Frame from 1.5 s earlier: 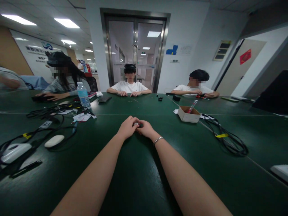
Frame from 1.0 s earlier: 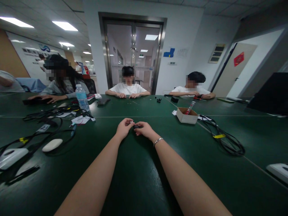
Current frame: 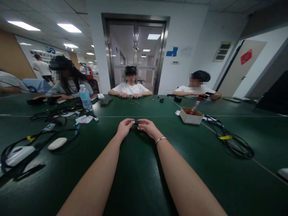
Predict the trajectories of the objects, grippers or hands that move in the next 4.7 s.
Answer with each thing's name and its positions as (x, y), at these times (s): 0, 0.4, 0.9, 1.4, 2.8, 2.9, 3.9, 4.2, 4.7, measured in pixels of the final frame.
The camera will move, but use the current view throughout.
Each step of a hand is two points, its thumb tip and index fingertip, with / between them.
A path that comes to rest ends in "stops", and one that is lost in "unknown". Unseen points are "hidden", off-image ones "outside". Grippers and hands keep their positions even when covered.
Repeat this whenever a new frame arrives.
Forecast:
left hand: (134, 122)/(134, 120) (135, 121)/(135, 122) (135, 121)/(134, 124) (134, 121)/(134, 125) (133, 120)/(132, 129) (133, 120)/(132, 129) (133, 121)/(133, 121) stops

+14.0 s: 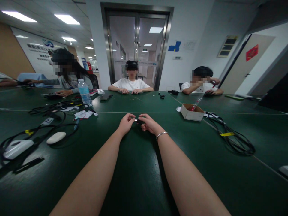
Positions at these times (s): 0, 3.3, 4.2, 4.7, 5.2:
small black device with a silver end: (139, 121) hidden hidden (134, 117) (135, 119)

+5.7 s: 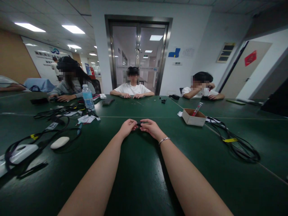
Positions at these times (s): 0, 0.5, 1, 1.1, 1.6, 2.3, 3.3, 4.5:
left hand: (136, 122)/(136, 123) (138, 122)/(136, 124) (138, 122)/(136, 125) (137, 121)/(136, 125) (137, 121)/(136, 126) (137, 121)/(135, 127) (135, 121)/(135, 130) (136, 120)/(135, 126)

